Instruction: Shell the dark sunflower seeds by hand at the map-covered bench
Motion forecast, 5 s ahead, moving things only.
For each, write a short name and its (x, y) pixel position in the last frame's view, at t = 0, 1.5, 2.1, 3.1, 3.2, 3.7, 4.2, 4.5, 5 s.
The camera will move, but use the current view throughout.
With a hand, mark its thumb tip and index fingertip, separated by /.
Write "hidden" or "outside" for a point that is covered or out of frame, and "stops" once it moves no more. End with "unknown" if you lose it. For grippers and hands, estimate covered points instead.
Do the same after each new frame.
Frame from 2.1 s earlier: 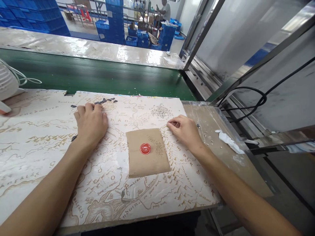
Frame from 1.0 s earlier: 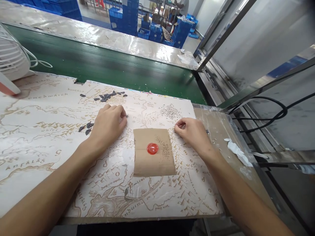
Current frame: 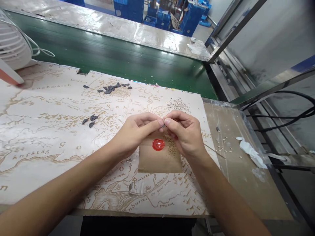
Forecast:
dark sunflower seed: (163, 125) (164, 125) (157, 121) (158, 122) (158, 122) (162, 127) (165, 129) stops
left hand: (170, 122)/(165, 127) (170, 127)/(165, 128) (162, 121)/(159, 120) (161, 124)/(158, 122) (161, 125)/(159, 122) (167, 127)/(164, 125) (174, 130)/(167, 127) stops
right hand: (163, 119)/(164, 121) (164, 124)/(165, 126) (168, 139)/(167, 142) (171, 137)/(169, 142) (170, 138)/(169, 142) (172, 125)/(173, 127) (167, 127)/(169, 129) stops

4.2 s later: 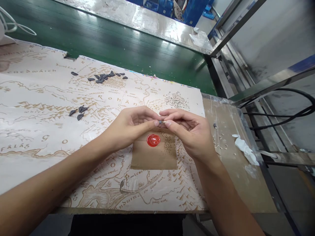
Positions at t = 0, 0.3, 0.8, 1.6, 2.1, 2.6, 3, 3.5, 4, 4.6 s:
dark sunflower seed: (161, 123) (161, 124) (161, 124) (157, 110) (115, 91) (92, 114) hidden hidden hidden hidden
left hand: (170, 124)/(164, 121) (169, 126)/(164, 123) (171, 125)/(163, 123) (163, 112)/(157, 110) (116, 94)/(111, 90) (88, 115)/(88, 115) (137, 115)/(134, 115) (164, 125)/(167, 126) (164, 124)/(165, 126) (100, 79)/(98, 82)
right hand: (164, 121)/(165, 123) (163, 122)/(164, 124) (163, 122)/(163, 124) (187, 105)/(183, 104) (189, 120)/(185, 120) (186, 120)/(186, 122) (176, 124)/(179, 123) (170, 130)/(179, 118) (166, 126)/(177, 120) (162, 130)/(171, 124)

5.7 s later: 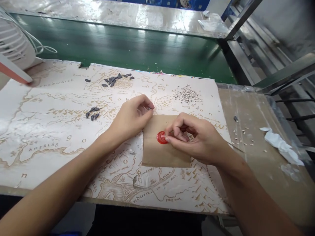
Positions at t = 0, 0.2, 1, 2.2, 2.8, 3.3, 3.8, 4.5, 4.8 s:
dark sunflower seed: hidden hidden (163, 123) hidden (153, 112) (152, 116) (154, 116) (168, 120) (172, 122)
tiny pale kernel: hidden hidden (179, 122) (177, 118) hidden hidden (171, 119) (178, 116) (178, 117)
left hand: (150, 112)/(154, 111) (154, 115)/(155, 114) (162, 127)/(164, 121) (169, 126)/(178, 126) (156, 116)/(152, 113) (159, 121)/(156, 118) (158, 120)/(159, 119) (174, 127)/(168, 116) (181, 130)/(165, 115)
right hand: (165, 137)/(178, 138) (164, 137)/(177, 137) (177, 119)/(197, 115) (174, 118)/(188, 113) (169, 119)/(185, 117) (167, 122)/(180, 119) (170, 119)/(187, 115) (177, 116)/(190, 111) (176, 117)/(188, 110)

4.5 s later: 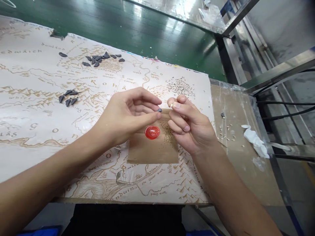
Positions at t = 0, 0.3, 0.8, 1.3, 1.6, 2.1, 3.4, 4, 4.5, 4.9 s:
dark sunflower seed: (159, 110) (164, 112) (165, 112) (165, 112) (166, 110) (164, 109) (166, 110) (123, 51) (84, 93) (66, 101)
left hand: (166, 118)/(160, 105) (173, 122)/(157, 104) (175, 121)/(157, 103) (177, 120)/(156, 103) (177, 117)/(150, 102) (174, 118)/(148, 103) (174, 117)/(166, 114) (121, 58)/(120, 52) (80, 93)/(75, 96) (63, 99)/(60, 100)
right hand: (170, 106)/(184, 102) (170, 106)/(183, 100) (167, 107)/(180, 101) (167, 106)/(182, 102) (167, 105)/(187, 103) (169, 105)/(181, 101) (166, 105)/(169, 111) (217, 76)/(217, 88) (187, 100)/(182, 99) (185, 101)/(183, 104)

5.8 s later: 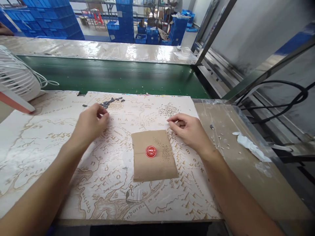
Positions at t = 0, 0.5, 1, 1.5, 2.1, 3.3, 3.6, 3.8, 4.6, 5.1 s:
dark sunflower seed: hidden hidden hidden hidden (143, 129) (143, 129) (142, 127) (141, 125) (146, 141) (148, 133)
left hand: (110, 115)/(107, 116) (136, 126)/(137, 127) (133, 125)/(135, 125) (140, 128)/(141, 129) (146, 129)/(145, 132) (144, 131)/(146, 126) (144, 129)/(143, 128) (143, 127)/(144, 127) (143, 137)/(149, 136) (146, 134)/(147, 134)
right hand: (169, 122)/(167, 123) (143, 125)/(142, 129) (143, 125)/(142, 128) (140, 127)/(144, 130) (140, 131)/(146, 120) (156, 152)/(158, 156) (154, 154)/(156, 156) (159, 148)/(161, 149) (163, 137)/(169, 134) (152, 127)/(163, 122)

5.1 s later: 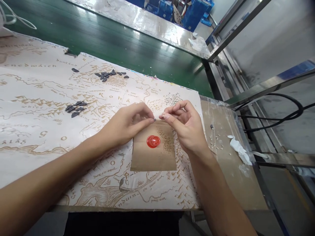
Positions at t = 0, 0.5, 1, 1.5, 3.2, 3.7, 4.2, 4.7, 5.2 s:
dark sunflower seed: (155, 119) (157, 120) (157, 121) (155, 122) (89, 115) hidden hidden hidden hidden
left hand: (153, 121)/(152, 121) (157, 121)/(155, 120) (157, 122)/(155, 121) (156, 122)/(154, 121) (93, 111)/(88, 115) unknown
right hand: (163, 114)/(176, 111) (158, 117)/(171, 114) (158, 119)/(170, 115) (156, 120)/(168, 119) (187, 115)/(182, 113) (182, 112)/(177, 113) (180, 119)/(179, 120) (181, 119)/(178, 120) (182, 122)/(179, 124)

